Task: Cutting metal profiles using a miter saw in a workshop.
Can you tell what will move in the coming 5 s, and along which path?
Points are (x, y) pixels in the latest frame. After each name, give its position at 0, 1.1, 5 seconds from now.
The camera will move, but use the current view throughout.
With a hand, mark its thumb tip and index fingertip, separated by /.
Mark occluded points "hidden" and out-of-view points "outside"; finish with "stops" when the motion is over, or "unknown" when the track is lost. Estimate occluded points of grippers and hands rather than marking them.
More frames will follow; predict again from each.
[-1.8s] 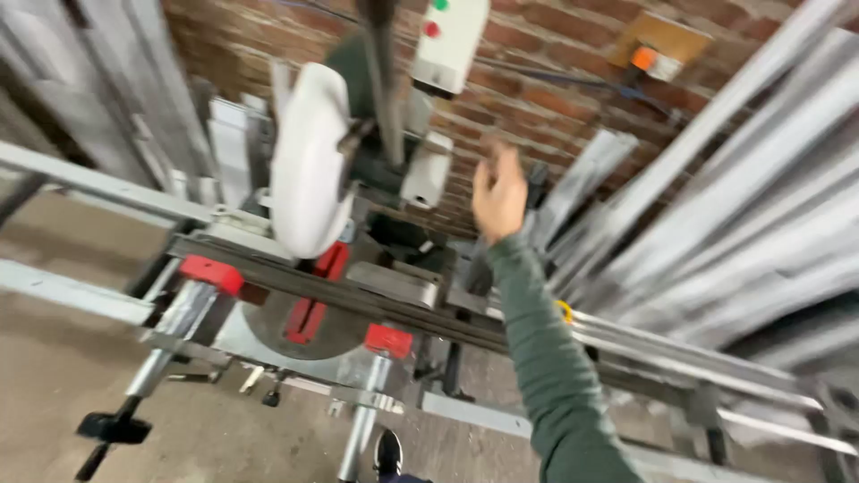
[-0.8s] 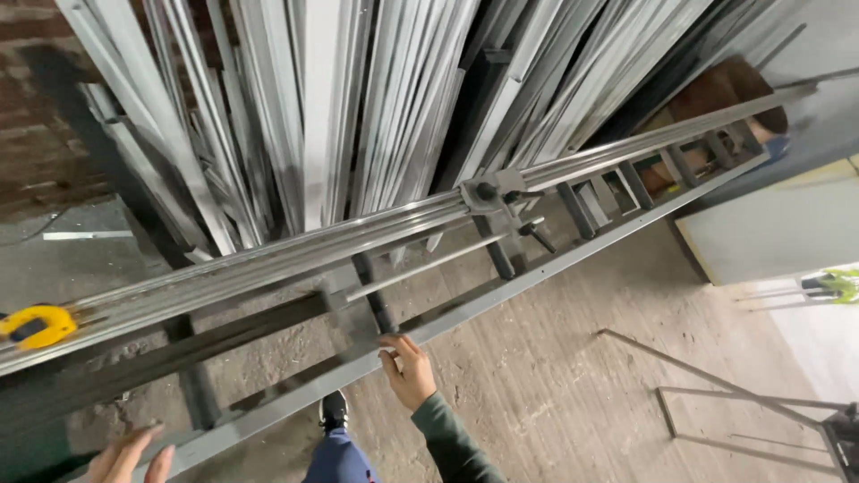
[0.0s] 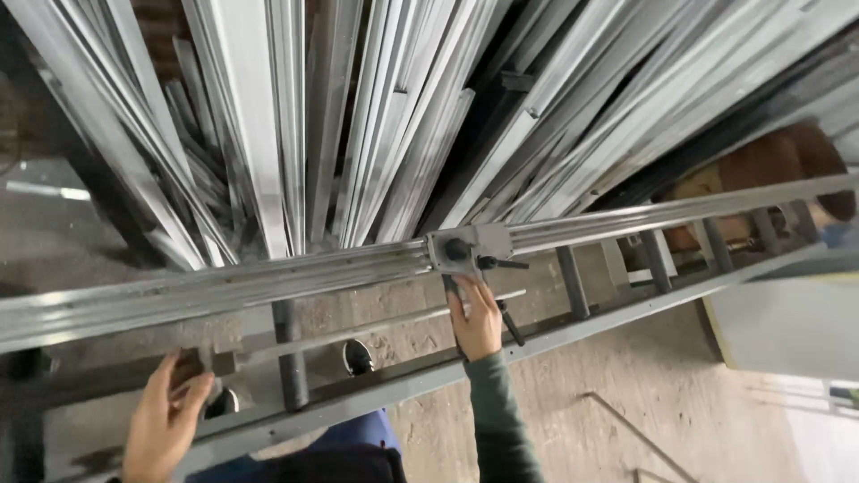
dark metal profile: (87, 382) (87, 382) (37, 324)
left hand: (204, 374)/(175, 353) outside unknown
right hand: (449, 296)/(455, 278) (300, 346)/(290, 325) outside

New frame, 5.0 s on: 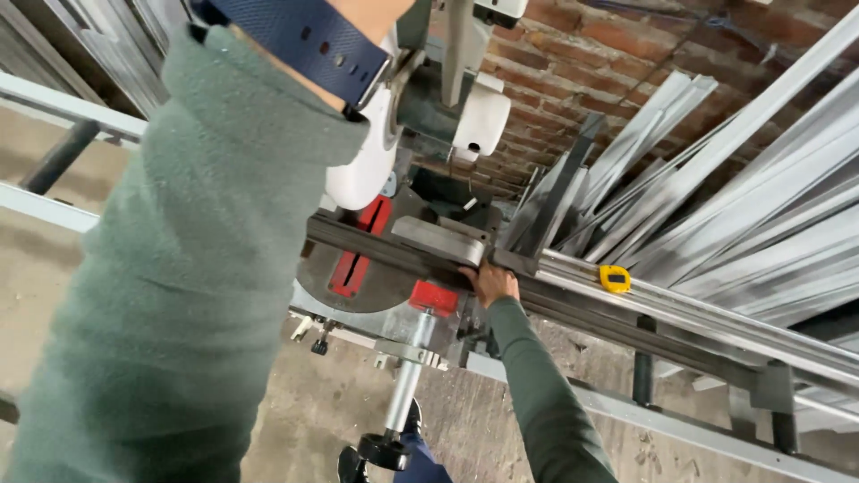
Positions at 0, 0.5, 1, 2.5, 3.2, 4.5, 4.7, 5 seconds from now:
miter saw head with white guard and lever: hidden hidden (365, 159) hidden (396, 170) (390, 101) (389, 80) (393, 83)
dark metal profile: (523, 293) (529, 296) (533, 289) (533, 285) (537, 286) (539, 288) (534, 290) (551, 284)
right hand: (460, 267)/(482, 265) (462, 266)/(483, 263) (460, 256)/(481, 257) (462, 253)/(481, 253) (461, 253)/(480, 254) (518, 282)/(535, 267) (549, 295)/(555, 292) (582, 291)/(587, 283)

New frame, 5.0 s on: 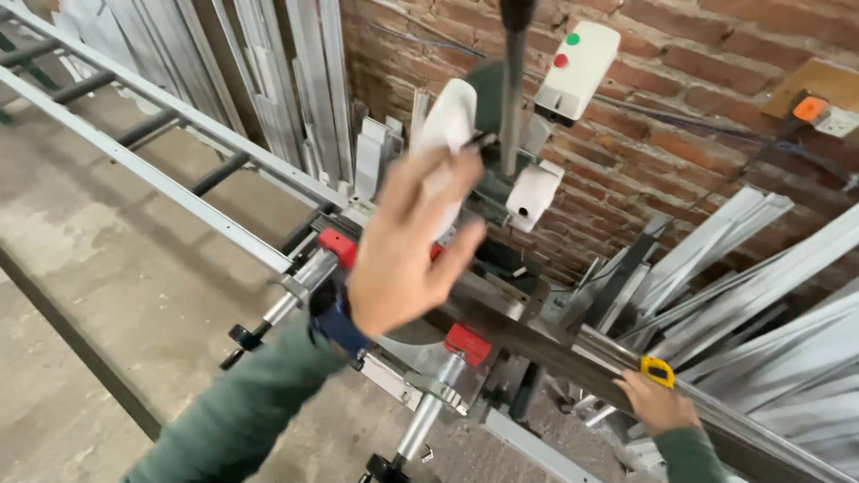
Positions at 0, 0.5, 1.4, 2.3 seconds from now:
dark metal profile: (591, 376) (275, 373) (112, 159) (115, 162)
short dark metal profile offcut: (365, 239) (365, 239) (365, 239) (337, 233)
left hand: (480, 228)/(471, 162) (237, 374)/(251, 354) (138, 179)/(157, 175) (148, 203)/(159, 179)
right hand: (622, 390)/(630, 383) (345, 405)/(353, 380) (255, 251)/(253, 234) (297, 226)/(299, 193)

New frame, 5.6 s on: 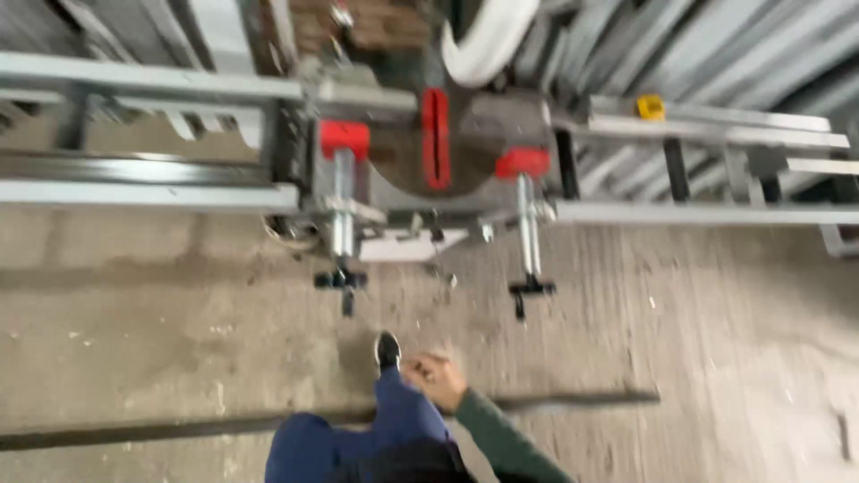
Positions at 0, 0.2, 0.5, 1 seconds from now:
right hand: (413, 378)/(409, 369) (488, 465)/(487, 455) outside (440, 482)/(443, 454)

